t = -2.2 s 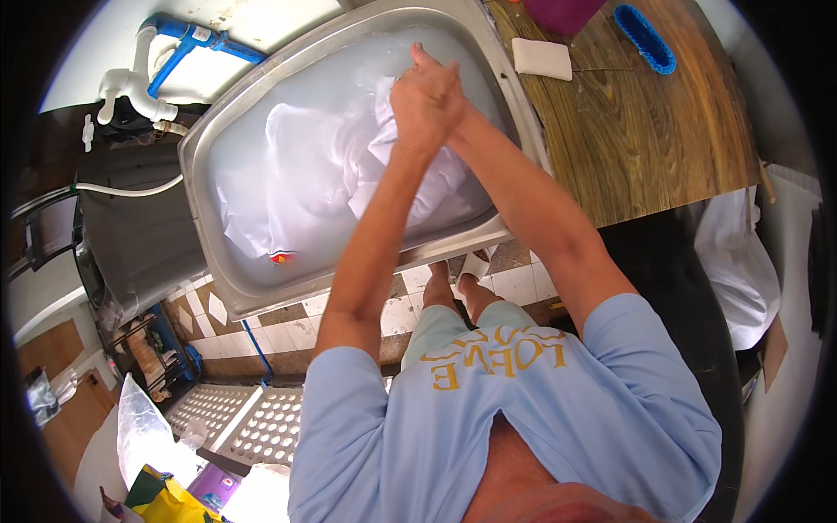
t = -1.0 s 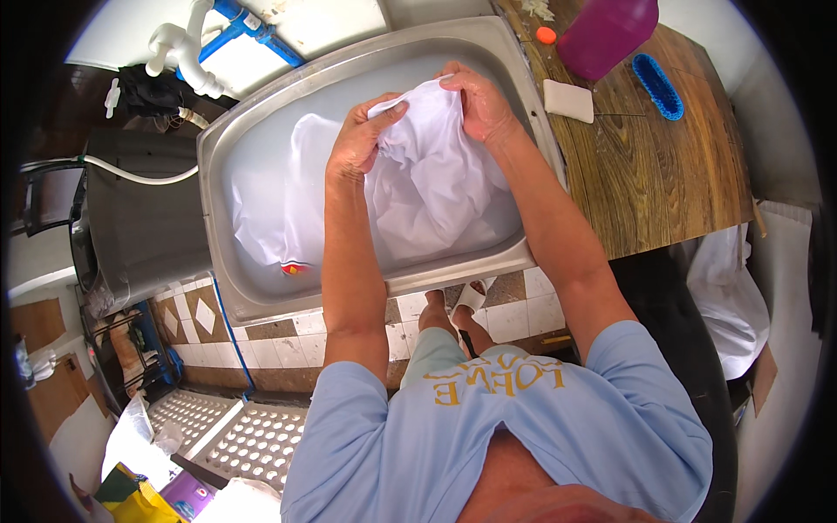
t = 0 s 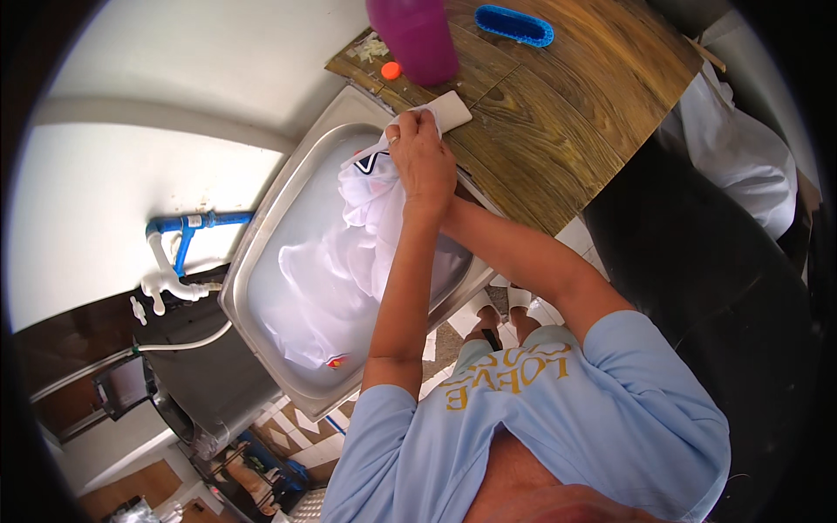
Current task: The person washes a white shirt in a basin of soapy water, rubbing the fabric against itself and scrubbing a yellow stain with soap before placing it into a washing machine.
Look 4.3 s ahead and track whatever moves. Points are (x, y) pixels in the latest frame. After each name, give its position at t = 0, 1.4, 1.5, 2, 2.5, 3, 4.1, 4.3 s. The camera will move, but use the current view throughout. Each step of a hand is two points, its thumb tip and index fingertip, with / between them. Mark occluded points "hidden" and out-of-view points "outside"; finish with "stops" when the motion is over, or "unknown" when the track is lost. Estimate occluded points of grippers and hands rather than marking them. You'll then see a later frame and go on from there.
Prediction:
white shirt: (353, 242) (358, 258) (356, 259) (363, 266) (348, 266) (360, 264) (338, 280) (353, 272)
left hand: (433, 136)/(430, 117) (329, 188)/(334, 190) (325, 195)/(330, 198) (348, 156)/(349, 162) (370, 154)/(368, 157) (336, 161)/(339, 177) (357, 179)/(358, 190) (329, 231)/(340, 256)
right hand: (409, 158)/(384, 164) (361, 159)/(368, 161) (357, 150)/(359, 159) (357, 153)/(341, 168) (359, 156)/(351, 177) (356, 142)/(354, 164) (349, 163)/(352, 184) (356, 172)/(362, 188)

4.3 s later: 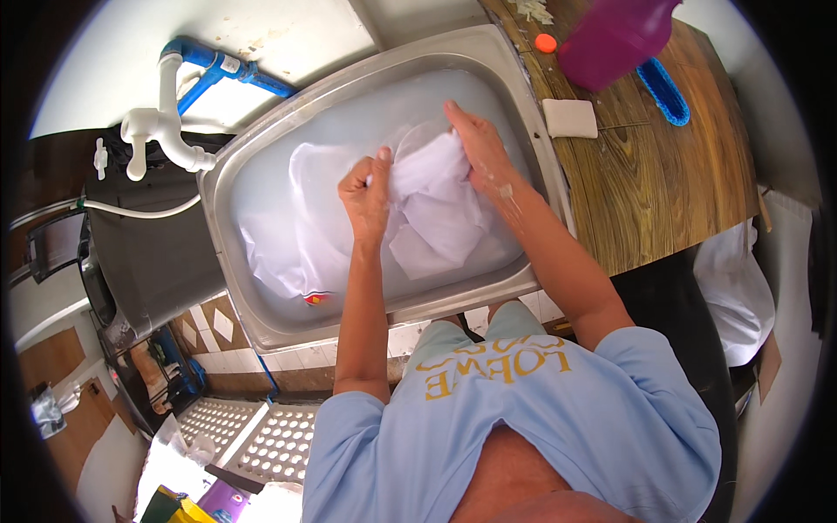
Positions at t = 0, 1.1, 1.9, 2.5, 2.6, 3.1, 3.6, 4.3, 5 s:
white shirt: (387, 209) (385, 210) (404, 214) (385, 205) (369, 212) (381, 204) (387, 205) (364, 210) (377, 191)
left hand: (387, 153)/(383, 186) (495, 162)/(506, 153) outside/(491, 3) (380, 125)/(385, 145) (406, 106)/(411, 123) (476, 98)/(465, 109) (401, 134)/(386, 145) (468, 107)/(462, 117) (322, 86)/(337, 123)
right hand: (448, 108)/(439, 126) (453, 114)/(435, 138) (434, 105)/(417, 123) (454, 84)/(436, 108) (446, 91)/(420, 111) (480, 96)/(473, 124) (436, 118)/(445, 105) (438, 100)/(416, 113) (440, 130)/(439, 111)

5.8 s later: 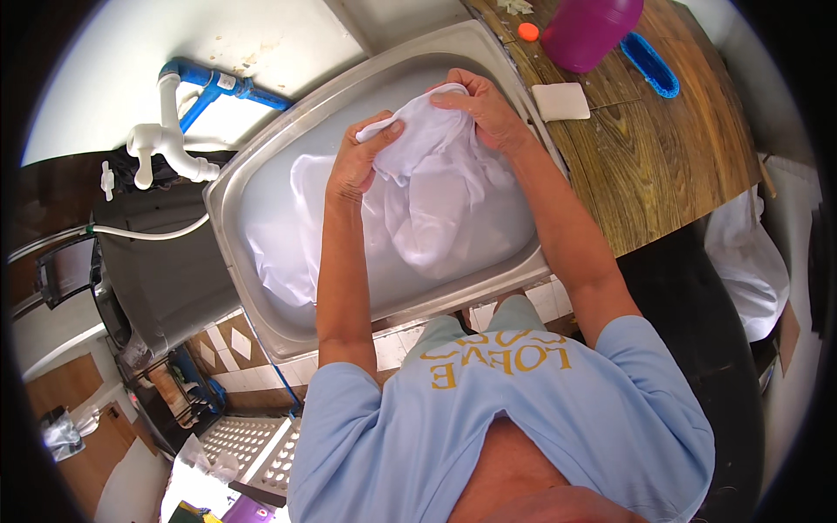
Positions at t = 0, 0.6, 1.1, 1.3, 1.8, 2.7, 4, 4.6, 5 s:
white shirt: (390, 194) (376, 203) (409, 174) (407, 174) (402, 182) (360, 215) (368, 211) (382, 211) (385, 208)
left hand: (402, 125)/(405, 122) (443, 95)/(444, 87) (533, 122)/(538, 108) (534, 123)/(536, 115) (434, 68)/(446, 80) (425, 109)/(417, 115) (454, 110)/(452, 105) (409, 99)/(401, 123) (379, 93)/(384, 124)
right hand: (435, 101)/(454, 99) (434, 120)/(418, 131) (454, 121)/(431, 125) (456, 123)/(433, 126) (448, 88)/(421, 88) (435, 94)/(404, 111) (449, 95)/(433, 117) (437, 88)/(429, 118) (441, 84)/(433, 112)

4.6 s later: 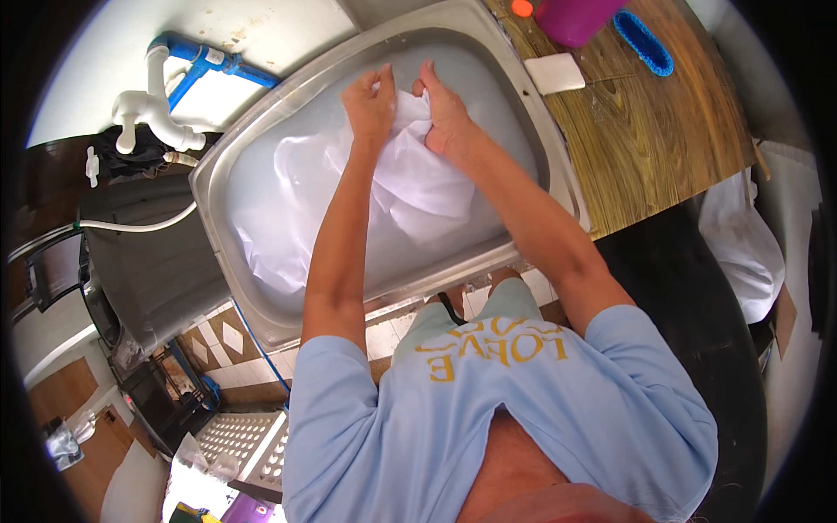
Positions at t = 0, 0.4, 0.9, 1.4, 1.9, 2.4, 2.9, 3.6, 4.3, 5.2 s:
white shirt: (377, 186) (379, 182) (358, 190) (359, 192) (377, 189) (363, 188) (381, 181) (380, 181) (382, 189) (382, 180)
left hand: (406, 72)/(397, 97) (376, 64)/(379, 96) (430, 84)/(425, 97) (428, 76)/(427, 74) (421, 71)/(420, 75) (449, 87)/(443, 94) (389, 74)/(388, 102) (405, 62)/(409, 71) (419, 56)/(415, 67) (365, 106)/(374, 118)
right hand: (434, 61)/(425, 91) (438, 58)/(430, 85) (438, 60)/(426, 85) (441, 63)/(418, 79) (431, 64)/(408, 80) (442, 64)/(431, 88) (432, 58)/(429, 70) (431, 53)/(418, 69) (427, 61)/(419, 83) (411, 89)/(414, 78)

